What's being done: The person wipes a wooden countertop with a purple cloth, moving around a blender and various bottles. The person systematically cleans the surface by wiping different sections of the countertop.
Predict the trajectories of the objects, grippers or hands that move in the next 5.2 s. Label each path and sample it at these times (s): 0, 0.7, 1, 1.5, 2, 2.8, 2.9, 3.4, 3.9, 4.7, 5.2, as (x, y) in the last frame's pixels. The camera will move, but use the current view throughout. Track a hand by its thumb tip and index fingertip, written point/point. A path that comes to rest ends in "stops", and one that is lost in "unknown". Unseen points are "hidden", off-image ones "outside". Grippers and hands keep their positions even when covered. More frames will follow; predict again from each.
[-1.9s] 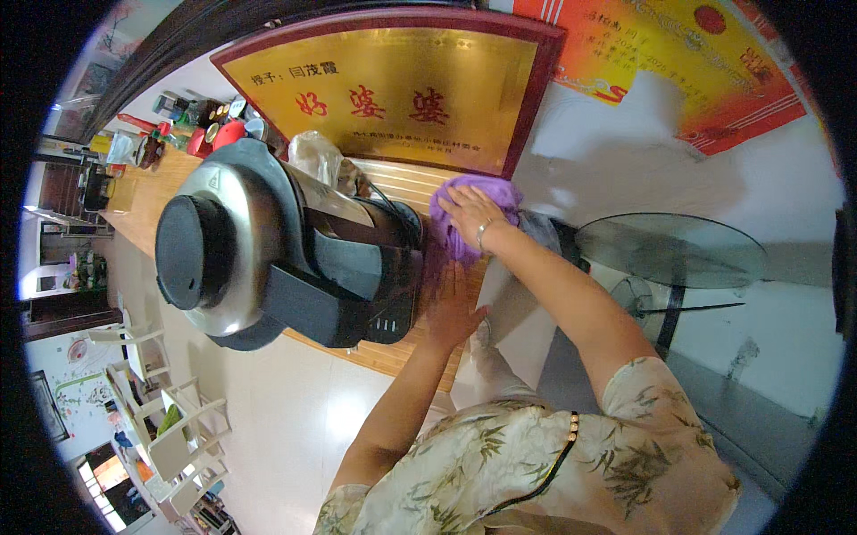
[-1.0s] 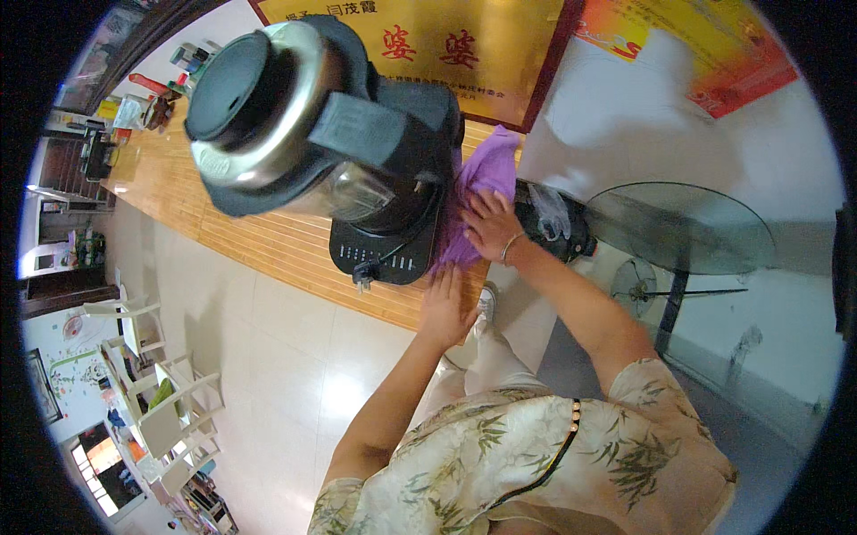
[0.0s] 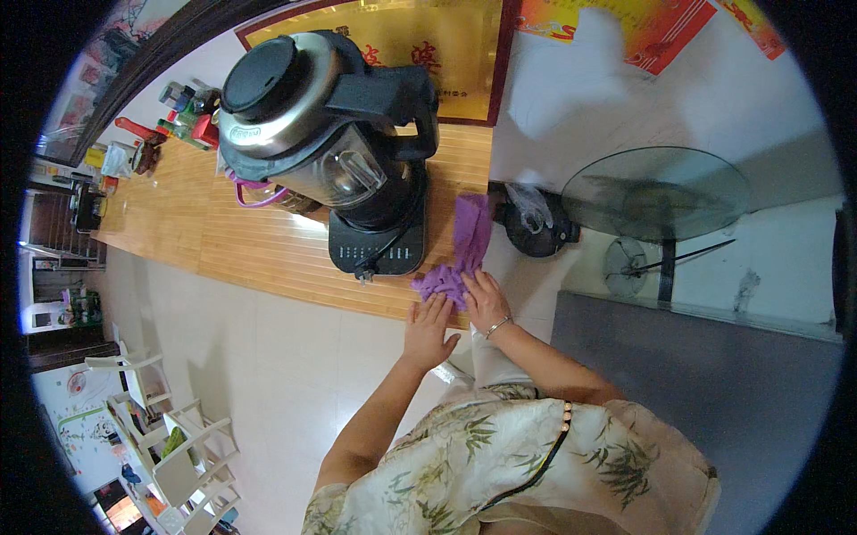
purple cloth: (458, 261) (449, 287) (452, 260) (454, 247) (450, 251) (488, 256) (486, 234) (447, 254) (418, 360) (449, 331) (442, 339)
left hand: (457, 336)/(448, 299) (428, 332)/(421, 307) (432, 327)/(424, 302) (442, 319)/(430, 294) (442, 322)/(430, 297) (438, 296)/(436, 287) (434, 293)/(431, 286) (439, 310)/(434, 286) (375, 354)/(381, 344) (427, 357)/(426, 350) (407, 347)/(410, 343)
right hand: (465, 293)/(467, 268) (469, 243)/(480, 239) (475, 200)/(487, 201) (462, 176)/(509, 178) (454, 189)/(503, 176) (531, 204)/(510, 211) (529, 194)/(506, 200) (459, 254)/(461, 224) (430, 368)/(434, 357) (457, 333)/(466, 320) (471, 313)/(473, 301)

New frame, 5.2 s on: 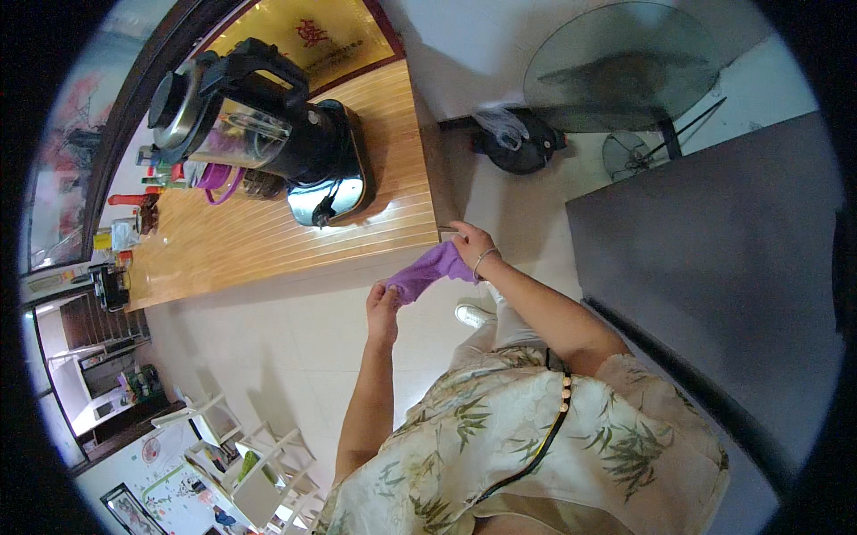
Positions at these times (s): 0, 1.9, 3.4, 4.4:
purple cloth: (428, 270) (444, 278) (383, 230) (369, 234)
left hand: (394, 287)/(396, 282) (422, 301)/(427, 300) (365, 245)/(347, 232) (381, 247)/(384, 247)
right hand: (451, 237)/(451, 225) (453, 239)/(459, 236) (430, 212)/(425, 224) (415, 221)/(419, 217)

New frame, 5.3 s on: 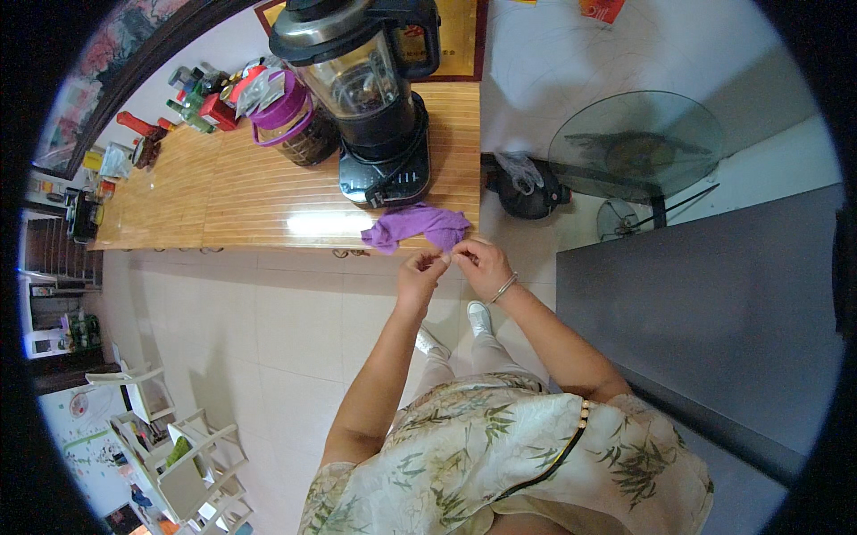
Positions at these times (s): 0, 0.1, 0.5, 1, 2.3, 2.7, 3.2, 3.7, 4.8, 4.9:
purple cloth: (416, 226) (416, 226) (416, 226) (416, 226) (416, 226) (416, 226) (416, 226) (409, 222) (433, 226) (434, 228)
left hand: (446, 257)/(445, 260) (448, 260)/(447, 262) (452, 259)/(454, 264) (461, 256)/(461, 262) (458, 245)/(459, 248) (453, 250)/(456, 255) (423, 254)/(426, 264) (394, 241)/(393, 218) (429, 265)/(429, 241) (428, 268)/(428, 243)
right hand: (454, 257)/(455, 252) (454, 262)/(454, 261) (462, 259)/(462, 256) (469, 254)/(471, 252) (466, 244)/(467, 242) (466, 247)/(463, 244) (518, 251)/(525, 252) (441, 240)/(434, 224) (462, 238)/(453, 229) (465, 242)/(455, 232)

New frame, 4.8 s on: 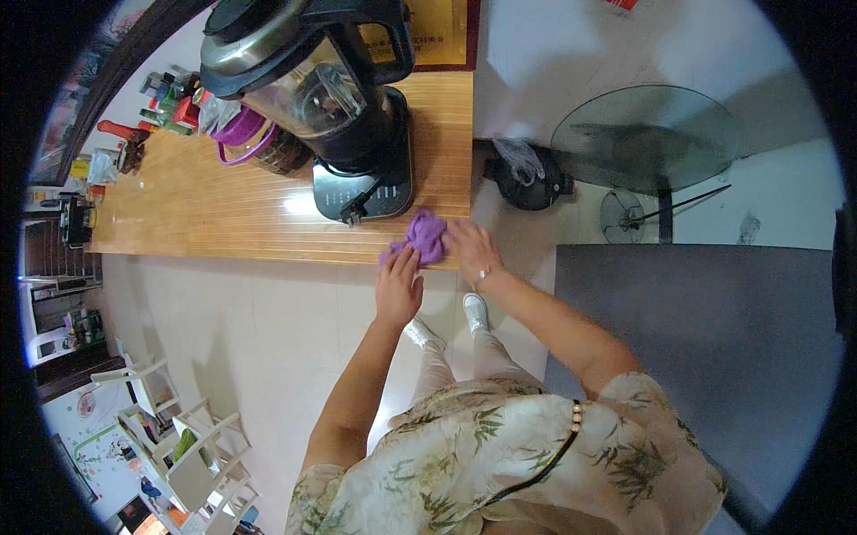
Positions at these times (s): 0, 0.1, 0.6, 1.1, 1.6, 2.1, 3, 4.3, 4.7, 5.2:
purple cloth: (420, 238) (422, 241) (420, 231) (425, 242) (432, 262) (430, 233) (459, 282) (416, 251) (421, 250) (408, 238)
left hand: (417, 277)/(417, 252) (416, 280)/(416, 253) (422, 274)/(415, 247) (417, 278)/(411, 251) (404, 271)/(405, 261) (410, 245)/(409, 221) (453, 293)/(449, 291) (398, 270)/(388, 250) (402, 276)/(393, 255) (371, 252)/(360, 233)
right hand: (453, 247)/(444, 236) (456, 252)/(446, 240) (453, 223)/(444, 209) (462, 255)/(454, 241) (476, 280)/(460, 265) (452, 214)/(450, 193) (478, 275)/(478, 263) (462, 251)/(446, 237) (460, 254)/(443, 240) (441, 250)/(424, 233)

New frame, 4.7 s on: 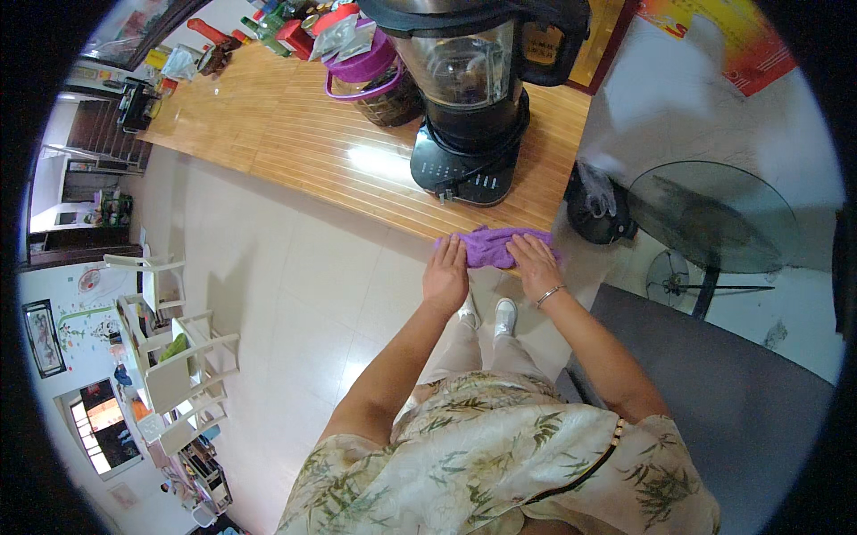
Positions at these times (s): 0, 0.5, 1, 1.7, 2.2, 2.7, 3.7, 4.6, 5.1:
purple cloth: (491, 247) (479, 231) (482, 234) (397, 208) (474, 250) (442, 235) (439, 234) (419, 222) (362, 207)
left hand: (460, 264)/(458, 241) (437, 231)/(432, 209) (443, 246)/(436, 225) (337, 210)/(337, 193) (424, 250)/(433, 232) (393, 240)/(398, 218) (418, 260)/(415, 225) (400, 255)/(396, 212) (330, 222)/(326, 192)
right hand: (522, 262)/(510, 243) (505, 252)/(495, 231) (504, 250)/(495, 230) (378, 228)/(379, 201) (483, 274)/(490, 252) (460, 259)/(454, 241) (461, 261)/(459, 235) (444, 250)/(435, 229) (357, 227)/(353, 218)

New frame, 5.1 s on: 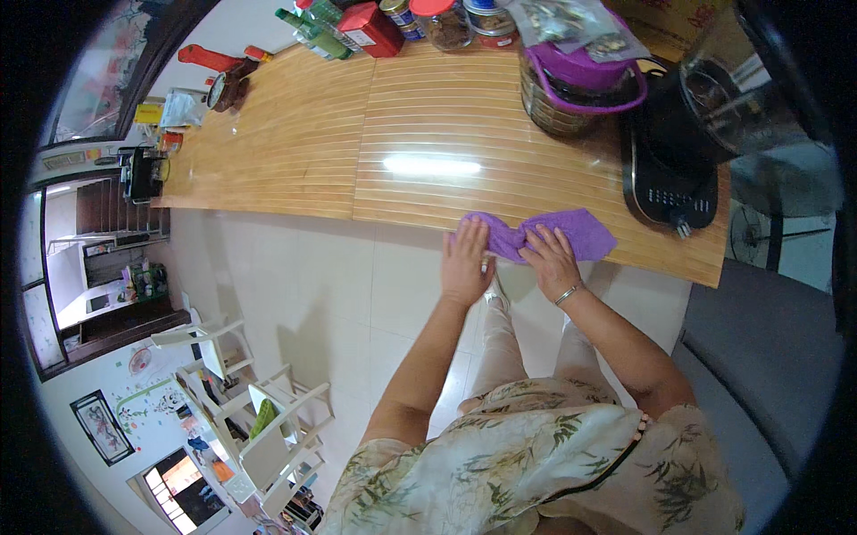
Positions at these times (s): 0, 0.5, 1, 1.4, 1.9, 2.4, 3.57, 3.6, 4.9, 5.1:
purple cloth: (536, 235) (522, 223) (532, 217) (488, 206) (500, 196) (467, 194) (512, 198) (504, 200) (543, 205) (485, 202)
left hand: (493, 259)/(484, 224) (490, 247)/(480, 220) (494, 216)/(479, 226) (441, 213)/(454, 219) (474, 222)/(481, 226) (436, 217)/(443, 220) (468, 216)/(475, 223) (459, 215)/(467, 223) (519, 225)/(520, 230) (435, 214)/(444, 219)
right hand: (534, 261)/(523, 250) (554, 241)/(541, 213) (603, 250)/(593, 221) (514, 217)/(498, 177) (535, 222)/(511, 178) (490, 216)/(469, 168) (542, 225)/(525, 174) (536, 224)/(518, 174) (567, 233)/(551, 180) (513, 223)/(493, 177)

